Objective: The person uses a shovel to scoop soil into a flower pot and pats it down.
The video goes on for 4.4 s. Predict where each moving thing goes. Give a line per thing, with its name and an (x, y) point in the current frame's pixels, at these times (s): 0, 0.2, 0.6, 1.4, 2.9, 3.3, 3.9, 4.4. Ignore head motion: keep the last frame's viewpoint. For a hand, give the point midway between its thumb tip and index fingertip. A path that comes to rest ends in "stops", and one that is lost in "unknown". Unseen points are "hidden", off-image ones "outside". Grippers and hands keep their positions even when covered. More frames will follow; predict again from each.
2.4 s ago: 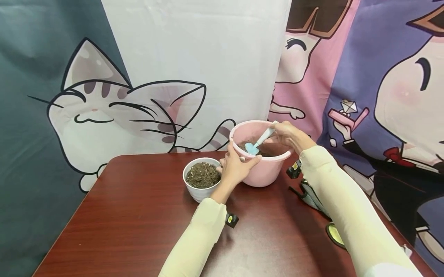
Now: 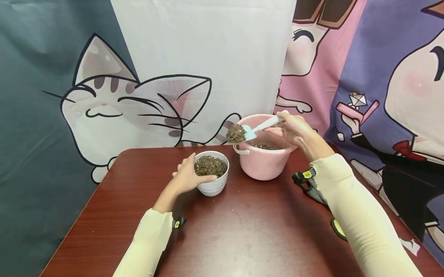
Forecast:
light blue hand shovel: (255, 129) (247, 132) (235, 140) (224, 148) (270, 124) (268, 133) (274, 137) (273, 135)
left hand: (204, 164) (202, 167) (200, 170) (200, 169) (217, 157) (250, 142) stops
right hand: (276, 114) (265, 116) (250, 122) (229, 130) (288, 108) (279, 117) stops

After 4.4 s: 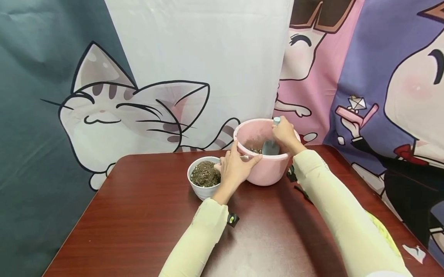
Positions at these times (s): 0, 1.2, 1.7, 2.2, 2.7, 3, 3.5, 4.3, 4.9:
light blue hand shovel: (273, 140) (269, 147) (266, 148) (262, 146) (263, 144) (264, 141) (266, 137) (273, 132) (271, 131)
left hand: (249, 147) (249, 147) (249, 148) (249, 148) (249, 148) (249, 148) (249, 148) (236, 148) (209, 162)
right hand: (277, 123) (271, 141) (269, 143) (263, 137) (270, 129) (275, 125) (281, 123) (290, 120) (290, 118)

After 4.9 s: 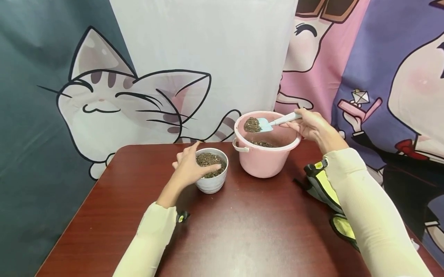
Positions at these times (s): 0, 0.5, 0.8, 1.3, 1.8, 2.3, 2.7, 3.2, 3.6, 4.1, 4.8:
light blue hand shovel: (273, 124) (248, 127) (237, 135) (230, 140) (223, 140) (229, 140) (226, 151) (221, 161) (221, 162) (221, 163) (223, 166)
left hand: (209, 153) (201, 165) (201, 167) (200, 167) (200, 167) (199, 166) (200, 167) (199, 166) (199, 167) (200, 166) (196, 170)
right hand: (292, 111) (269, 111) (253, 116) (239, 121) (224, 124) (236, 125) (242, 145) (231, 162) (229, 162) (229, 163) (229, 167)

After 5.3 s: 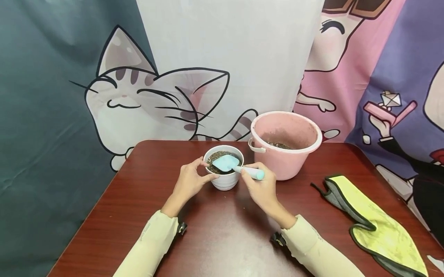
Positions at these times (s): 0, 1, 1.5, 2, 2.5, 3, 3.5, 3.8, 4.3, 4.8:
light blue hand shovel: (237, 168) (238, 163) (237, 164) (239, 164) (239, 164) (240, 164) (243, 163) (243, 166) (240, 168) (256, 156)
right hand: (243, 170) (245, 165) (242, 166) (245, 166) (245, 166) (246, 164) (249, 163) (248, 166) (244, 168) (267, 151)

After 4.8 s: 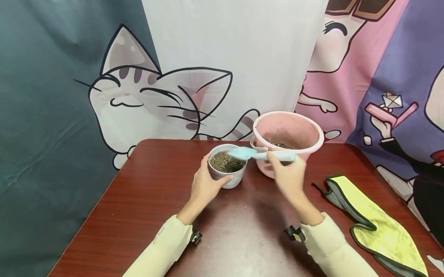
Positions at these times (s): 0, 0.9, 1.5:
light blue hand shovel: (259, 155) (293, 131) hidden
right hand: (270, 151) (300, 127) unknown

